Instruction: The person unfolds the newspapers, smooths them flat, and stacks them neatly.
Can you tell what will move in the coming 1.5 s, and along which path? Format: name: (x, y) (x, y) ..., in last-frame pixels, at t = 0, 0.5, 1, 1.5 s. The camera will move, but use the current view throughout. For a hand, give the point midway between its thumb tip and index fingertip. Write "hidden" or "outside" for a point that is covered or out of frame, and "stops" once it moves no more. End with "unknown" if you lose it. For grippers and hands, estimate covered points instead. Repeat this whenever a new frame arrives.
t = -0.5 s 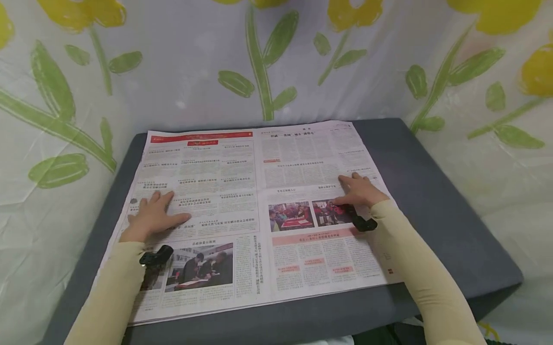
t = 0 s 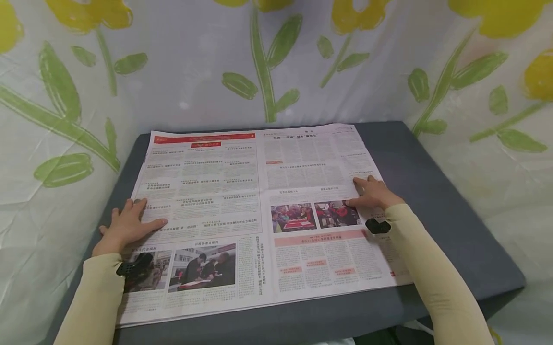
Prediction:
left hand: (153, 208) (150, 206) (144, 208) (119, 216)
right hand: (346, 190) (346, 190) (350, 191) (369, 195)

